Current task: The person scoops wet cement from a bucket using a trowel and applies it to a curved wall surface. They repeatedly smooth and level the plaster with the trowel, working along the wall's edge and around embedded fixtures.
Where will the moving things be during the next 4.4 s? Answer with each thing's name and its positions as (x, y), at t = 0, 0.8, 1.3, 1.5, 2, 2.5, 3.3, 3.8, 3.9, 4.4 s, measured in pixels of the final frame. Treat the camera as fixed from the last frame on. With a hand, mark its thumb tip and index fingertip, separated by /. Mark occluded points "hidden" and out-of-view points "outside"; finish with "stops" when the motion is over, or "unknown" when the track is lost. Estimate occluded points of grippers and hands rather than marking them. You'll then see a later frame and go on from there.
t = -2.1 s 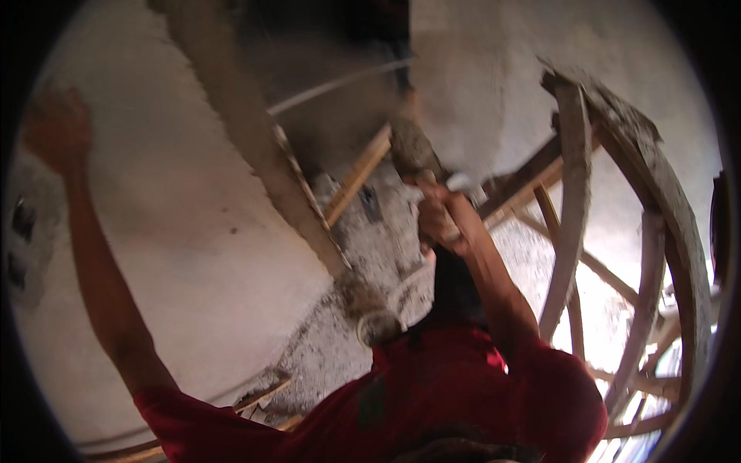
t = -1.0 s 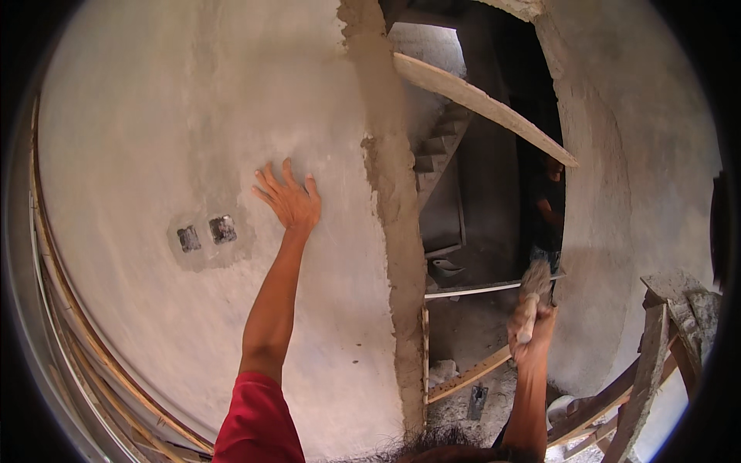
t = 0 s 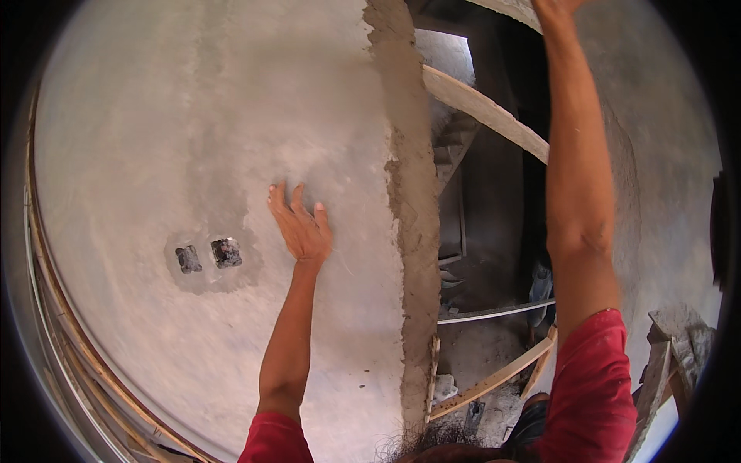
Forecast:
pointed steel trowel with wooden handle: (617, 235) (508, 366) (606, 170) (567, 79) (447, 26) (449, 14) (430, 4) (426, 37) (424, 33) (411, 45)
left hand: (320, 201)/(300, 183) (310, 183)/(286, 164) (309, 120)/(277, 110) (295, 133)/(261, 123) (288, 161)/(261, 147) (293, 160)/(264, 149) (305, 144)/(271, 160) (310, 57)/(288, 43) (310, 59)/(289, 43) (305, 62)/(280, 52)

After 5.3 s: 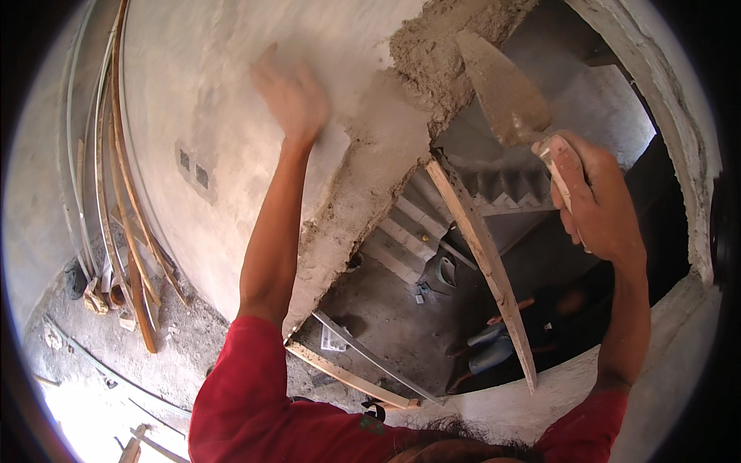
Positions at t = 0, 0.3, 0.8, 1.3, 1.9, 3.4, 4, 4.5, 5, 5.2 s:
pointed steel trowel with wooden handle: (518, 110) (475, 141) (489, 149) (523, 111) (505, 119) (436, 107) (518, 12) outside (550, 4) (550, 1)
left hand: (303, 62)/(275, 45) (302, 63)/(274, 46) (303, 63)/(272, 47) (297, 64)/(270, 50) (330, 61)/(279, 42) (330, 60)/(280, 38) (333, 34)/(291, 14) (338, 17)/outside (338, 21)/outside (330, 17)/outside
right hand: (555, 143)/(549, 173) (520, 176)/(524, 202) (534, 189)/(545, 196) (577, 163)/(584, 149) (537, 162)/(543, 174) (481, 147)/(510, 133) (582, 29)/(596, 29) (600, 2)/(629, 16) (605, 28)/(625, 39) (597, 36)/(625, 42)

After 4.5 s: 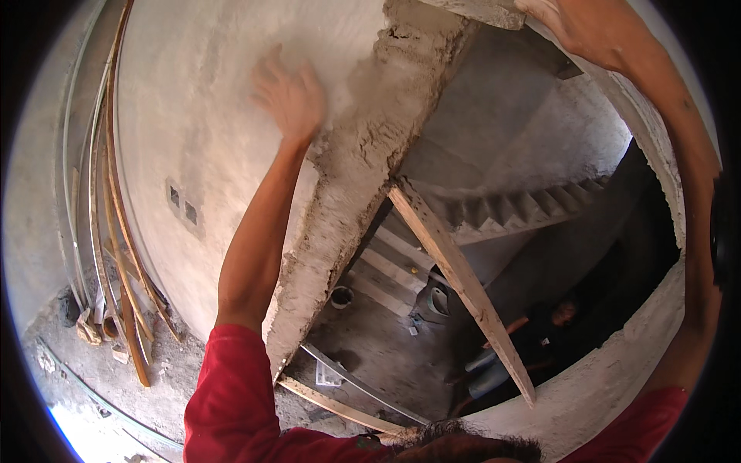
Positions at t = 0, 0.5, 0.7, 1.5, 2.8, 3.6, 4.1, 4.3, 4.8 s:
pointed steel trowel with wooden handle: (486, 9) (479, 25) (483, 22) outside (472, 30) outside outside outside (502, 4)
left hand: (308, 62)/(278, 43) (309, 66)/(283, 45) (302, 62)/(277, 41) (319, 31)/(283, 12) (324, 30)/(293, 15) (321, 28)/(291, 11) (320, 29)/(293, 13) (320, 30)/(292, 13) (317, 29)/(285, 12)
right hand: (530, 9)/(566, 14) (529, 33)/(557, 38) (528, 44)/(560, 42) (497, 5)/(533, 18) (525, 42)/(535, 28) outside outside outside unknown

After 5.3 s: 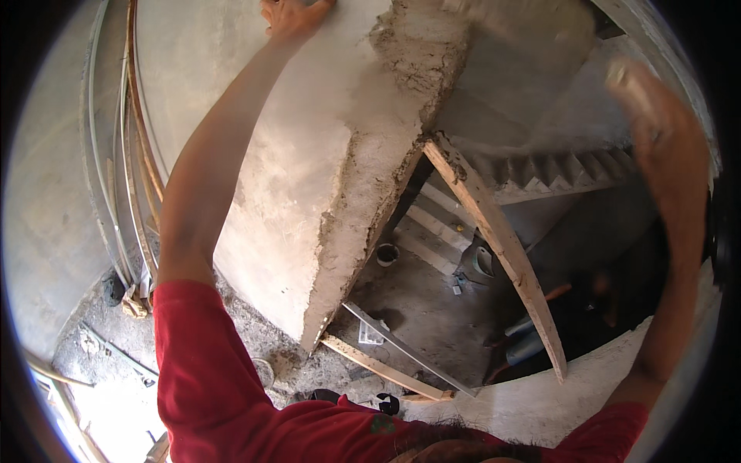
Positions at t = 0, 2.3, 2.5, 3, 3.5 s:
pointed steel trowel with wooden handle: (550, 29) (397, 401) (399, 402) (386, 397) (321, 396)
left hand: outside (272, 111)/(239, 92) (261, 153)/(230, 132) (245, 246)/(229, 225) (221, 278)/(222, 267)
right hand: (632, 99)/(616, 71) (409, 403)/(410, 417) (407, 406)/(404, 419) (389, 404)/(385, 412) (311, 404)/(313, 406)

